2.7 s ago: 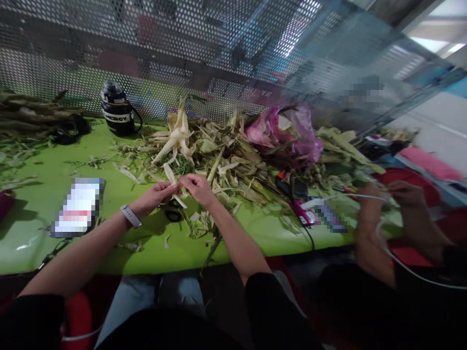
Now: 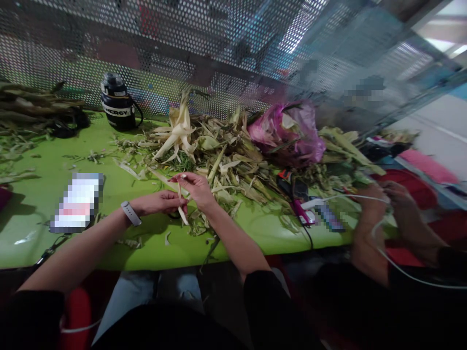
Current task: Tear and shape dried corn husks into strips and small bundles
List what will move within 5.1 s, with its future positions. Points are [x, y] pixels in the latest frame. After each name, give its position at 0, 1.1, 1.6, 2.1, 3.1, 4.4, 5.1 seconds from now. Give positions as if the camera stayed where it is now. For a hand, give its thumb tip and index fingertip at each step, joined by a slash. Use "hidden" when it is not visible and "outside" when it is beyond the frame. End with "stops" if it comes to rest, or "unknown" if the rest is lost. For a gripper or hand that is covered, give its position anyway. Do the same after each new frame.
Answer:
knotted bundle of pale corn husk strips: [179, 196] [170, 171] [169, 176] [172, 176] [166, 171] [177, 185] [168, 172]
left hand: [189, 202]/[187, 214] [170, 169]/[180, 170] [169, 171]/[176, 173] [177, 178]/[174, 183] [172, 172]/[169, 178] [181, 183]/[180, 191] [169, 169]/[173, 168]
right hand: [177, 177]/[175, 177] [178, 182]/[173, 187] [166, 198]/[174, 200] [175, 180]/[181, 191] [175, 184]/[182, 193] [184, 173]/[192, 186] [180, 187]/[175, 187]

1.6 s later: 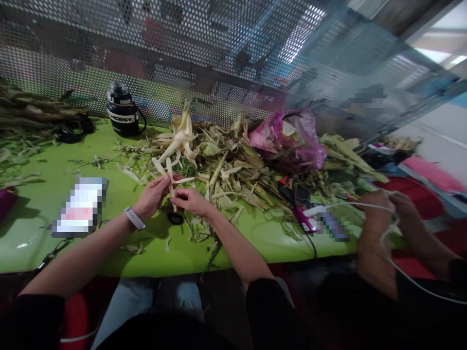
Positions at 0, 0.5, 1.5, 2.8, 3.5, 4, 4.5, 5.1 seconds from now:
knotted bundle of pale corn husk strips: [171, 182] [174, 181] [169, 177] [180, 190] [171, 178] [175, 180] stops
left hand: [172, 177]/[178, 178] [179, 184]/[177, 188] [174, 178]/[171, 184] [183, 189]/[182, 196] [172, 174]/[175, 173] [175, 182]/[174, 182] [176, 183]/[177, 182] [176, 182]/[178, 181]
right hand: [168, 203]/[176, 205] [177, 186]/[183, 196] [177, 190]/[183, 198] [186, 179]/[194, 191] [181, 192]/[177, 192] [175, 188]/[173, 185] stops

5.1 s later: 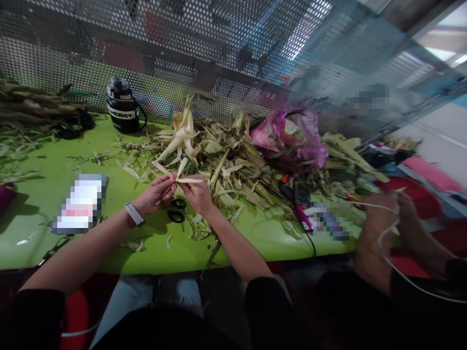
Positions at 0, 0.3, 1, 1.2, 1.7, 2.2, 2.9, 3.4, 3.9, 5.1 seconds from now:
knotted bundle of pale corn husk strips: [177, 179] [177, 178] [173, 182] [173, 180] [178, 180] [183, 191] [183, 187] [185, 188] [187, 186] [162, 172]
left hand: [177, 180]/[179, 178] [174, 176]/[178, 176] [173, 187]/[177, 182] [174, 185]/[179, 176] [180, 183]/[180, 184] [183, 188]/[184, 194] [183, 193]/[188, 182] [181, 194]/[182, 184] [185, 195]/[188, 189] [168, 171]/[163, 168]
right hand: [178, 183]/[175, 183] [180, 183]/[178, 181] [183, 183]/[179, 181] [184, 186]/[178, 177] [185, 183]/[177, 180] [193, 173]/[180, 178] [193, 173]/[186, 168] [184, 182]/[182, 178] [187, 177]/[187, 177] [174, 189]/[175, 190]

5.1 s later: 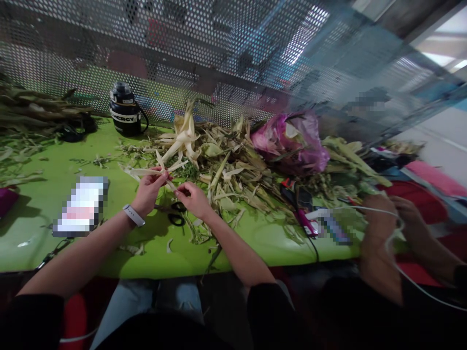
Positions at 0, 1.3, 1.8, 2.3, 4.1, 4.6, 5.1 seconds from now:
knotted bundle of pale corn husk strips: [163, 175] [165, 177] [177, 181] [178, 179] [180, 179] [174, 176] [179, 186]
left hand: [169, 174]/[164, 171] [172, 180]/[170, 175] [175, 193]/[176, 180] [180, 187]/[178, 186] [181, 188]/[180, 178] [172, 178]/[169, 170] [180, 192]/[178, 192]
right hand: [175, 192]/[176, 193] [177, 191]/[175, 190] [179, 187]/[179, 187] [184, 183]/[183, 183] [182, 183]/[183, 185] [179, 188]/[176, 183] [184, 183]/[182, 183]

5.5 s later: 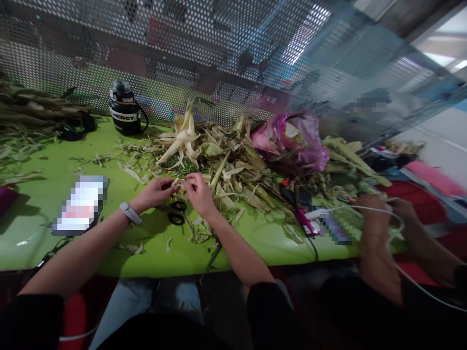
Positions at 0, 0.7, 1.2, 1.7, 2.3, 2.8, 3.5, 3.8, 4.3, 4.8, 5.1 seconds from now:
knotted bundle of pale corn husk strips: [180, 184] [179, 181] [178, 183] [179, 185] [181, 186] [180, 187] [181, 186] [182, 188] [181, 187] [183, 191] [186, 195]
left hand: [182, 189]/[180, 190] [180, 187]/[174, 181] [182, 189]/[175, 183] [180, 189]/[177, 181] [181, 191]/[179, 185] [183, 193]/[183, 186] [180, 190]/[185, 187] [180, 191]/[184, 188] [176, 189]/[180, 184] [179, 195]/[187, 192] [181, 201]/[188, 195]
right hand: [184, 180]/[186, 177] [183, 183]/[181, 179] [182, 184]/[181, 185] [183, 186]/[178, 185] [181, 187]/[184, 177] [182, 186]/[182, 182] [181, 188]/[183, 185] [189, 181]/[184, 174] [185, 193]/[182, 187] [184, 194]/[186, 191] [185, 192]/[185, 191]

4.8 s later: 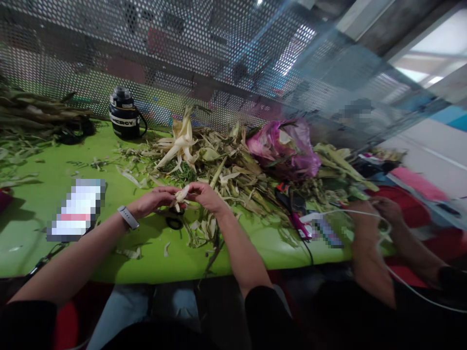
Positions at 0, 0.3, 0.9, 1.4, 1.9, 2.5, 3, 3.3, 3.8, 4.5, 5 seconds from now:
knotted bundle of pale corn husk strips: [181, 195] [185, 200] [185, 202] [184, 194] [185, 192] [178, 182] [176, 182] [174, 181] [176, 181] [173, 185] [177, 181]
left hand: [177, 199]/[185, 196] [180, 205]/[187, 199] [184, 205]/[191, 205] [183, 195]/[188, 196] [183, 197]/[183, 196] [178, 186]/[177, 185] [178, 188]/[177, 181] [177, 185]/[173, 176] [179, 187]/[176, 170] [174, 182]/[172, 166] [177, 188]/[178, 176]
right hand: [182, 198]/[184, 195] [183, 196]/[183, 195] [182, 200]/[182, 197] [187, 186]/[191, 195] [188, 184]/[192, 193] [185, 186]/[186, 195] [182, 187]/[184, 194] [176, 191]/[173, 196] [173, 193]/[173, 196] [172, 201]/[175, 205] [175, 193]/[178, 200]

